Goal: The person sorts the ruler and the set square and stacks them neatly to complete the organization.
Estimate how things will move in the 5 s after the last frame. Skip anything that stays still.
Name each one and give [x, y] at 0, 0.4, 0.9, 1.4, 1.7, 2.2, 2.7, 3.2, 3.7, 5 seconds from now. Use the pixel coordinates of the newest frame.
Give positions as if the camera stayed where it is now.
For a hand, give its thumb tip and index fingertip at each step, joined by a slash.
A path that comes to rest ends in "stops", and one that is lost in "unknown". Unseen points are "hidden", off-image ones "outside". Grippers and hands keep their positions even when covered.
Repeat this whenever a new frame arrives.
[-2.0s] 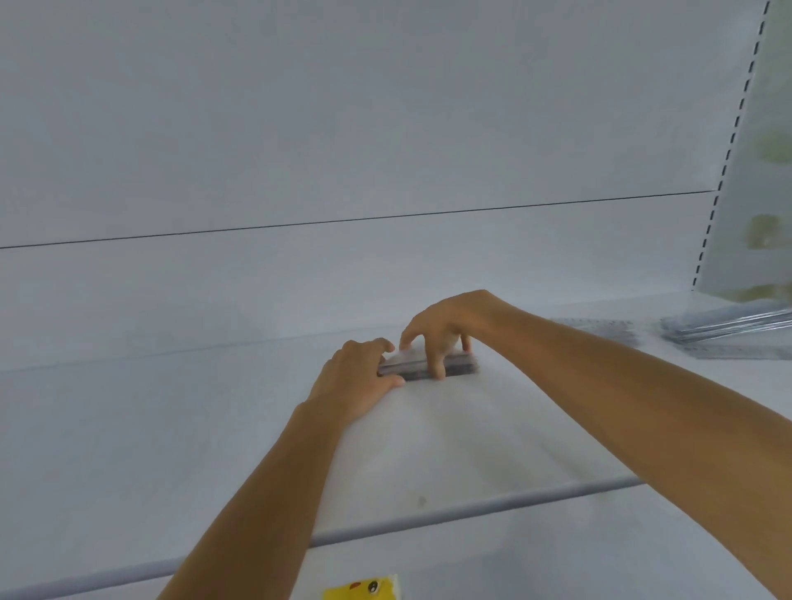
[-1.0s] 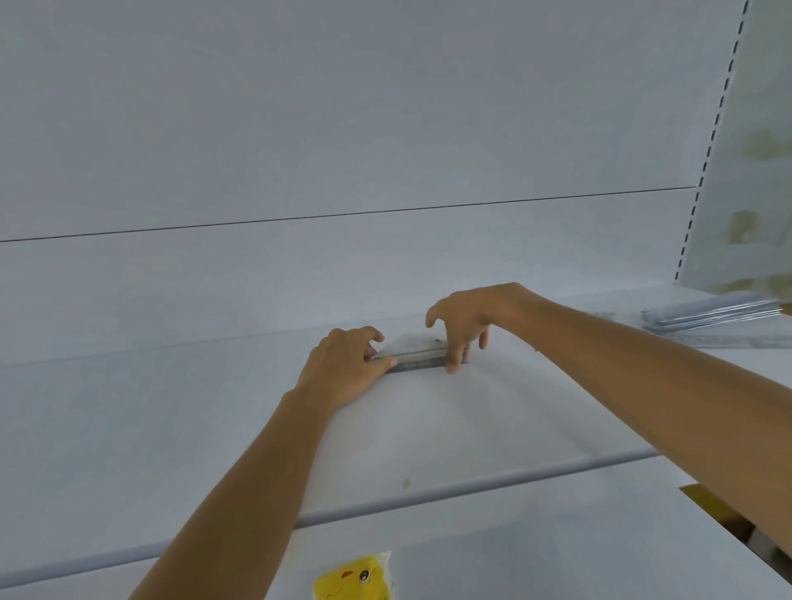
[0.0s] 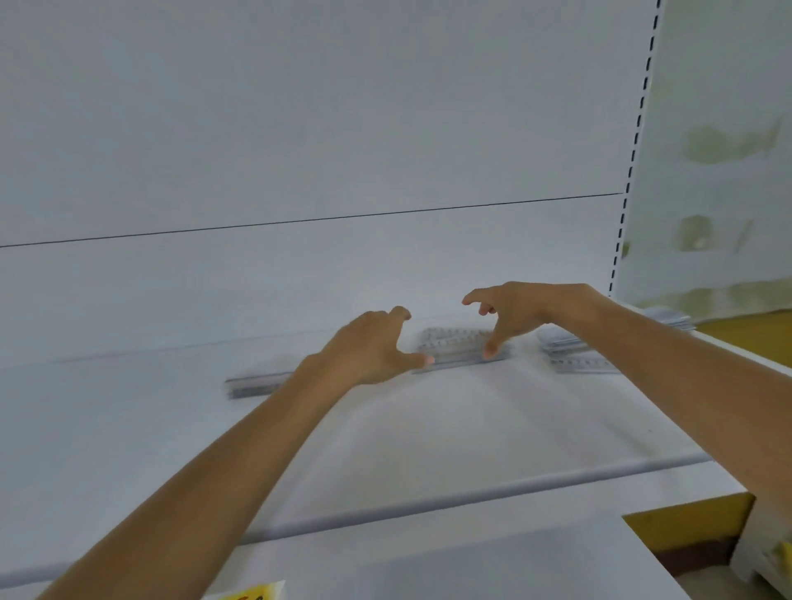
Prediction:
left hand: [432, 355]/[409, 311] [444, 363]/[415, 335] [448, 364]/[425, 334] [437, 365]/[415, 366] [436, 362]/[416, 361] [435, 361]/[410, 339] [438, 362]/[418, 327] [437, 356]/[414, 323] [440, 355]/[423, 329] [418, 366]/[401, 361]
right hand: [481, 358]/[462, 300] [488, 359]/[468, 325] [489, 359]/[462, 329] [464, 368]/[410, 333] [461, 368]/[415, 342] [457, 370]/[410, 325] [507, 364]/[487, 339] [511, 361]/[491, 342] [512, 356]/[499, 341] [446, 369]/[402, 339]

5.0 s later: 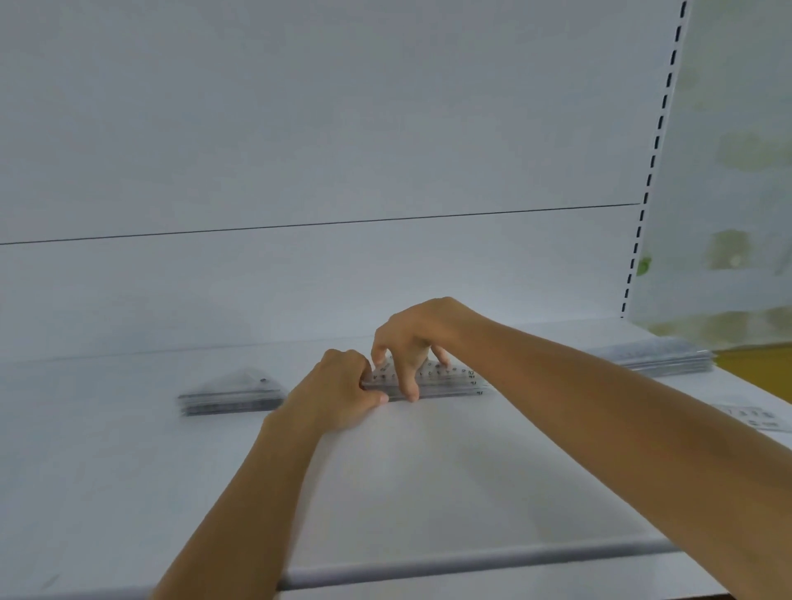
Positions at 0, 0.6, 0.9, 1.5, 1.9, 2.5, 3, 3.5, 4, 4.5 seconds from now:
stack of clear set squares: [423, 381] [421, 380] [419, 380] [407, 380] [407, 381] [413, 384] [413, 383] [407, 377] [410, 379] [414, 379]
left hand: [386, 393]/[367, 386] [389, 394]/[374, 357] [384, 395]/[372, 365] [373, 396]/[366, 376] [370, 392]/[368, 358] [393, 396]/[363, 392] [377, 392]/[362, 388] [371, 389]/[367, 359] [373, 391]/[364, 365] [384, 369]/[355, 395]
right hand: [415, 399]/[375, 360] [461, 399]/[446, 358] [466, 397]/[455, 368] [442, 407]/[441, 369] [391, 409]/[358, 362] [399, 404]/[371, 367] [399, 404]/[375, 366] [444, 400]/[431, 351] [462, 395]/[457, 373] [459, 395]/[451, 370]

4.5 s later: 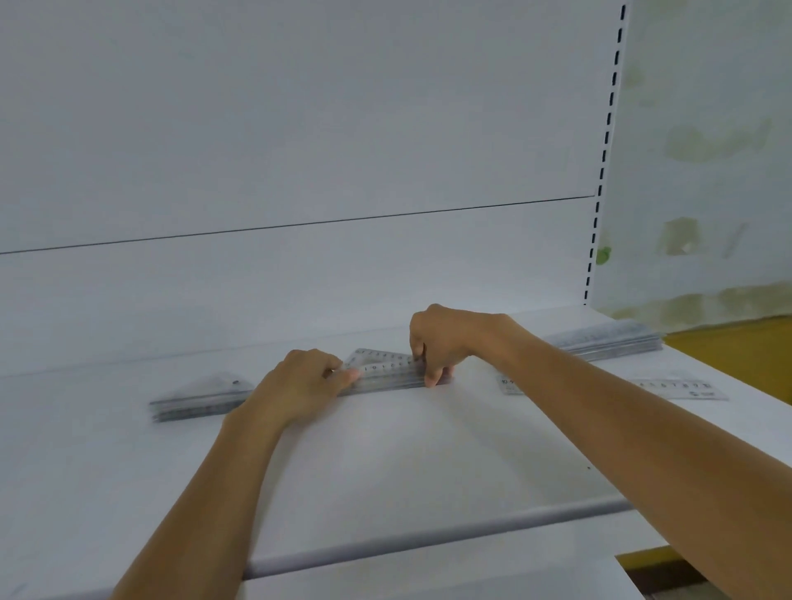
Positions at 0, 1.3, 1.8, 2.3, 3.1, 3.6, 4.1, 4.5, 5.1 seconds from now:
clear plastic ruler: [662, 388] [627, 385] [636, 381] [689, 398] outside [646, 314] [582, 332] stops
left hand: [356, 363]/[329, 390] [584, 385]/[562, 367] [582, 389]/[563, 376] [645, 410]/[626, 394] [743, 428]/[684, 410] [585, 330]/[557, 314] [537, 331]/[522, 339] [539, 337]/[517, 341] [547, 338]/[532, 329]
right hand: [429, 384]/[422, 360] [653, 399]/[637, 374] [653, 398]/[629, 375] [692, 408]/[662, 395] [729, 395]/[720, 410] [650, 329]/[620, 301] [591, 338]/[579, 331] [570, 326]/[564, 330] [576, 330]/[563, 336]

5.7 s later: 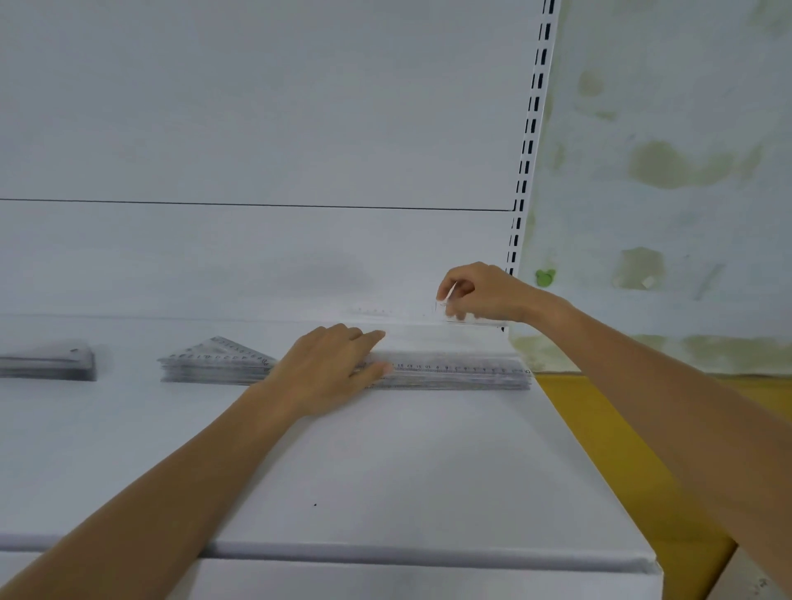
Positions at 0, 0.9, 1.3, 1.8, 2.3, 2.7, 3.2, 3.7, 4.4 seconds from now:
clear plastic ruler: [423, 314] [405, 350] [401, 359] hidden hidden hidden hidden hidden hidden
stack of clear rulers: [439, 371] [425, 376] [417, 376] [436, 370] [435, 367] [431, 368] [427, 372] [429, 374] [418, 378]
left hand: [388, 357]/[384, 327] [374, 357]/[341, 345] [379, 361]/[342, 345] [410, 380]/[391, 343] [403, 388]/[401, 346] [393, 379]/[385, 361] [384, 384]/[379, 357] [386, 390]/[386, 355] [336, 326]/[341, 335]
right hand: [448, 309]/[439, 304] [449, 339]/[427, 345] [427, 391]/[429, 356] [442, 386]/[418, 347] [452, 384]/[447, 347] [451, 389]/[452, 361] [462, 394]/[477, 351] [454, 398]/[449, 349] [539, 339]/[520, 359]

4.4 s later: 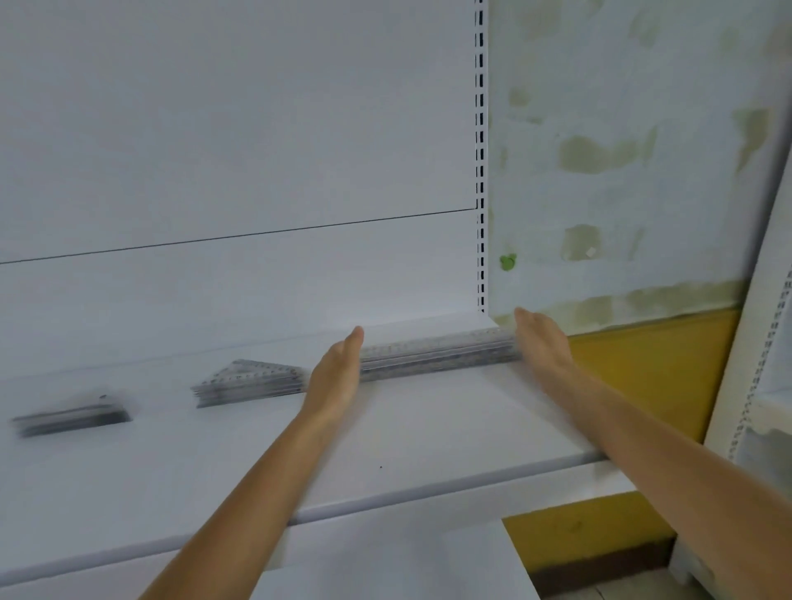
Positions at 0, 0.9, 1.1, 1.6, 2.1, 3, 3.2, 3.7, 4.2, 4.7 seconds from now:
stack of clear rulers: [436, 354] [424, 348] stops
left hand: [355, 326]/[354, 335] [369, 319]/[362, 322] [371, 329]/[374, 328] [358, 337]/[352, 371] [382, 371]/[376, 321] [368, 374]/[362, 355] [384, 374]/[369, 354] [381, 367]/[359, 357] [381, 365]/[361, 357] [384, 380]/[373, 351]
right hand: [520, 309]/[507, 328] [493, 298]/[498, 329] [496, 310]/[495, 343] [488, 331]/[481, 330] [485, 360]/[458, 314] [484, 365]/[468, 333] [484, 360]/[484, 330] [475, 366]/[462, 335] [476, 363]/[462, 332] [468, 366]/[447, 328]

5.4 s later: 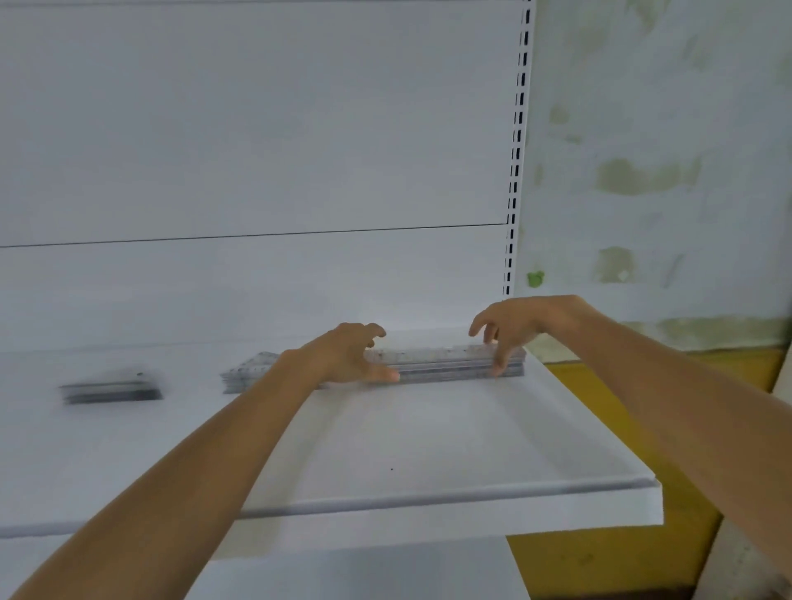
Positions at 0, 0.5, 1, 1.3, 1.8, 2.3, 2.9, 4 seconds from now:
left hand: [399, 375]/[387, 332] [381, 378]/[374, 357] [394, 368]/[373, 367] [392, 360]/[380, 345] [389, 365]/[380, 349] [337, 339]/[326, 324] [241, 391]/[223, 360] [231, 380]/[226, 360]
right hand: [490, 374]/[469, 333] [512, 378]/[508, 350] [509, 379]/[498, 347] [507, 365]/[496, 340] [498, 362]/[489, 348] [442, 348]/[444, 312] [306, 368]/[313, 338] [322, 370]/[308, 373]

